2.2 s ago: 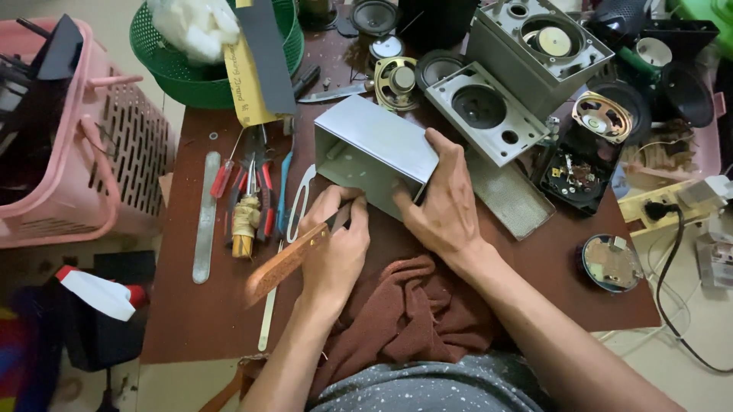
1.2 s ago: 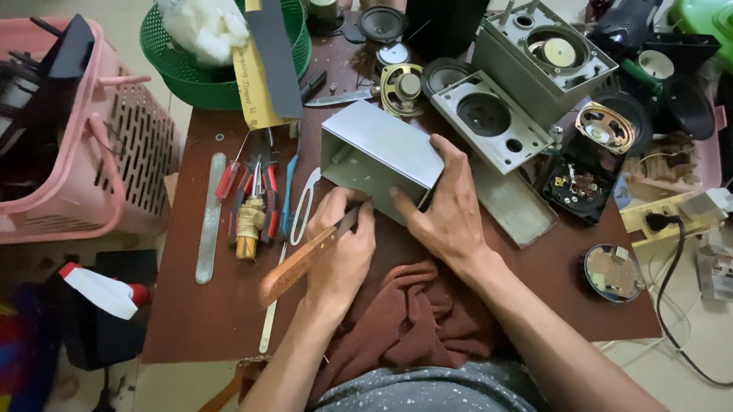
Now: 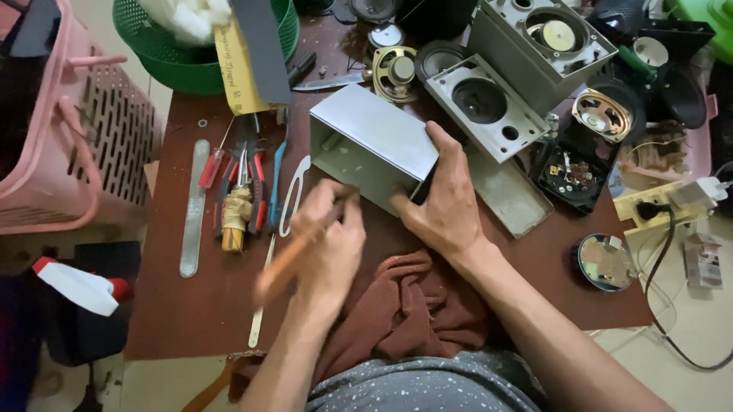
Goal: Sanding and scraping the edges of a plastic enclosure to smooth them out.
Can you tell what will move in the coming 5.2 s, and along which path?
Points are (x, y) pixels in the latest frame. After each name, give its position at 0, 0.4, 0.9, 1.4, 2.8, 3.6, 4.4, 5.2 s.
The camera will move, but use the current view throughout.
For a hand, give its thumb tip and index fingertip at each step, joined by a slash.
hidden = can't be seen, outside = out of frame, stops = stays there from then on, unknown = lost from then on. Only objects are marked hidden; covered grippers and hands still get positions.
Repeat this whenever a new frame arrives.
wooden-handled knife: (302, 244) (301, 249) (304, 252) (306, 249) (308, 241) (305, 239) (291, 228) (302, 237)
left hand: (354, 203)/(358, 203) (354, 203)/(360, 204) (354, 205)/(361, 206) (354, 203)/(360, 204) (351, 195)/(354, 194) (345, 187)/(351, 190) (329, 183)/(335, 182) (331, 181)/(334, 179)

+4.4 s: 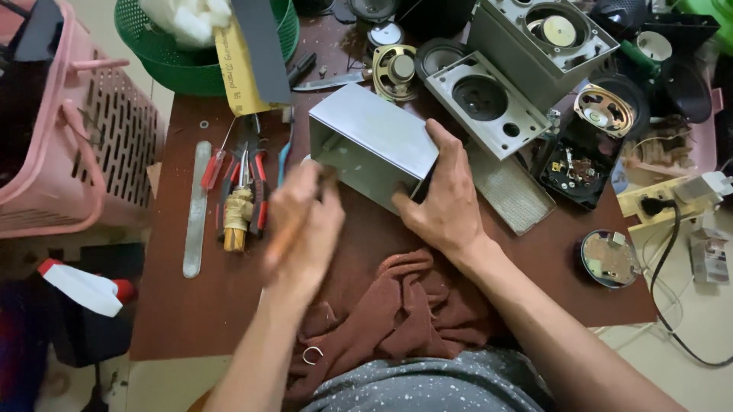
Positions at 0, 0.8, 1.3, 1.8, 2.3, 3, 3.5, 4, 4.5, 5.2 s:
wooden-handled knife: (292, 228) (303, 237) (290, 216) (289, 217) (400, 257) (396, 224) (364, 235) (306, 231) (302, 233) (312, 232)
left hand: (330, 182)/(336, 182) (332, 181)/(335, 179) (342, 174)/(345, 175) (332, 173)/(333, 173) (353, 209)/(361, 185) (366, 183)/(361, 175) (364, 181)/(355, 166) (332, 173)/(337, 165) (345, 178)/(347, 177) (345, 183)/(349, 176)

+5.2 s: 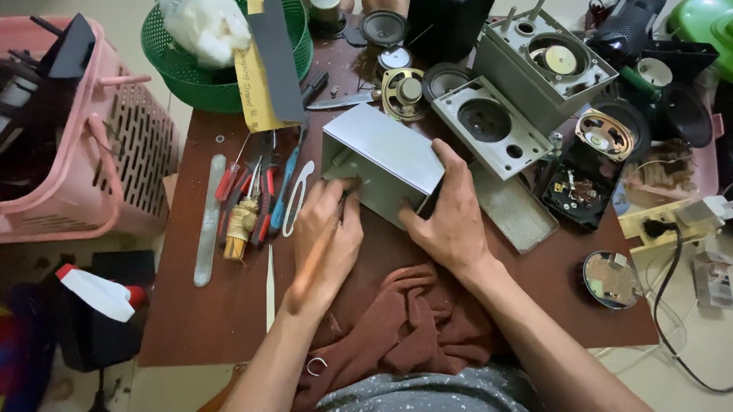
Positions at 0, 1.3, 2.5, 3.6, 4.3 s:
wooden-handled knife: (321, 245) (280, 217) (296, 244) (327, 248) (327, 250)
left hand: (353, 199)/(358, 192) (337, 185)/(330, 169) (339, 201)/(340, 197) (336, 192)/(331, 187) (337, 192)/(332, 188)

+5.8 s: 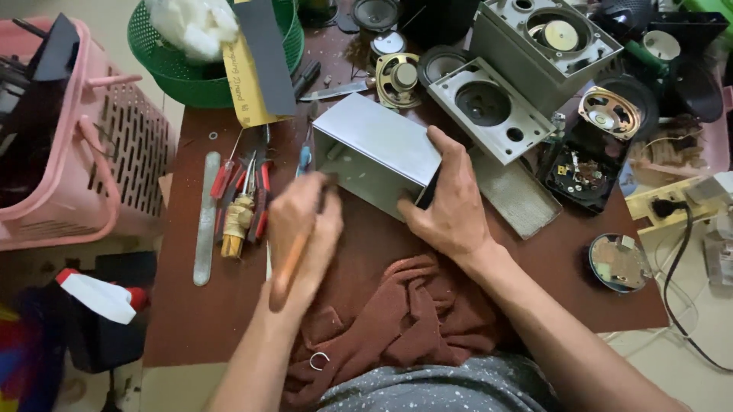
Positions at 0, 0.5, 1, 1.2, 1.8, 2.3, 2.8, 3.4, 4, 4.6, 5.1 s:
wooden-handled knife: (298, 246) (294, 240) (297, 251) (306, 256) (288, 240) (312, 254) (329, 271) (308, 256) (311, 244) (300, 245) (302, 251)
left hand: (331, 194)/(337, 189) (319, 187)/(327, 186) (327, 193)/(334, 190) (339, 202)/(348, 199) (323, 182)/(327, 179) (335, 194)/(342, 195) (350, 207)/(356, 204) (340, 195)/(348, 192) (338, 188)/(346, 185) (329, 188)/(335, 183) (327, 189)/(332, 184)

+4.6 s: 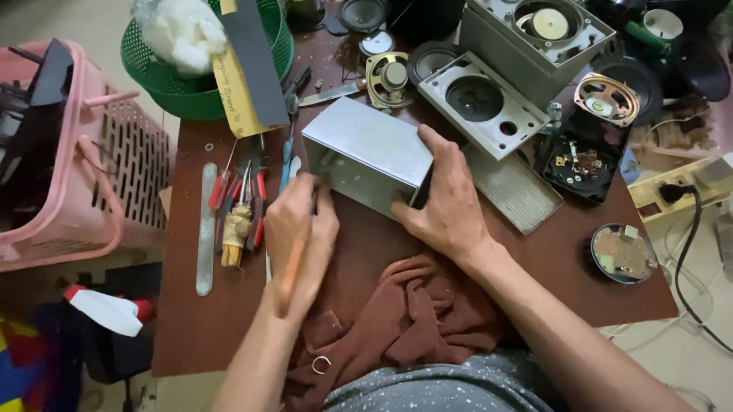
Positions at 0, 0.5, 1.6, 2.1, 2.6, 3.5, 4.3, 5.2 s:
wooden-handled knife: (297, 252) (299, 257) (346, 289) (359, 293) (340, 277) (327, 267) (323, 257) (266, 232)
left hand: (323, 193)/(328, 189) (321, 195)/(326, 190) (345, 221)/(352, 210) (356, 214)/(364, 211) (343, 220)/(351, 205) (329, 230)/(334, 200) (319, 204)/(320, 195) (307, 187)/(314, 185)

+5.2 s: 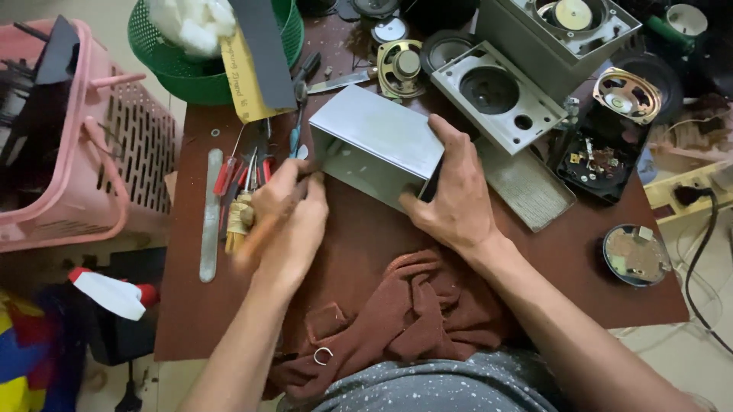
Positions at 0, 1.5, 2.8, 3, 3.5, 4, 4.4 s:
wooden-handled knife: (271, 221) (283, 241) (279, 248) (291, 251) (293, 240) (284, 235) (289, 240)
left hand: (315, 176)/(321, 174) (315, 184)/(322, 182) (324, 192)/(330, 187) (327, 191)/(333, 188) (326, 188)/(332, 186) (313, 180)/(319, 179) (321, 184)/(326, 180)

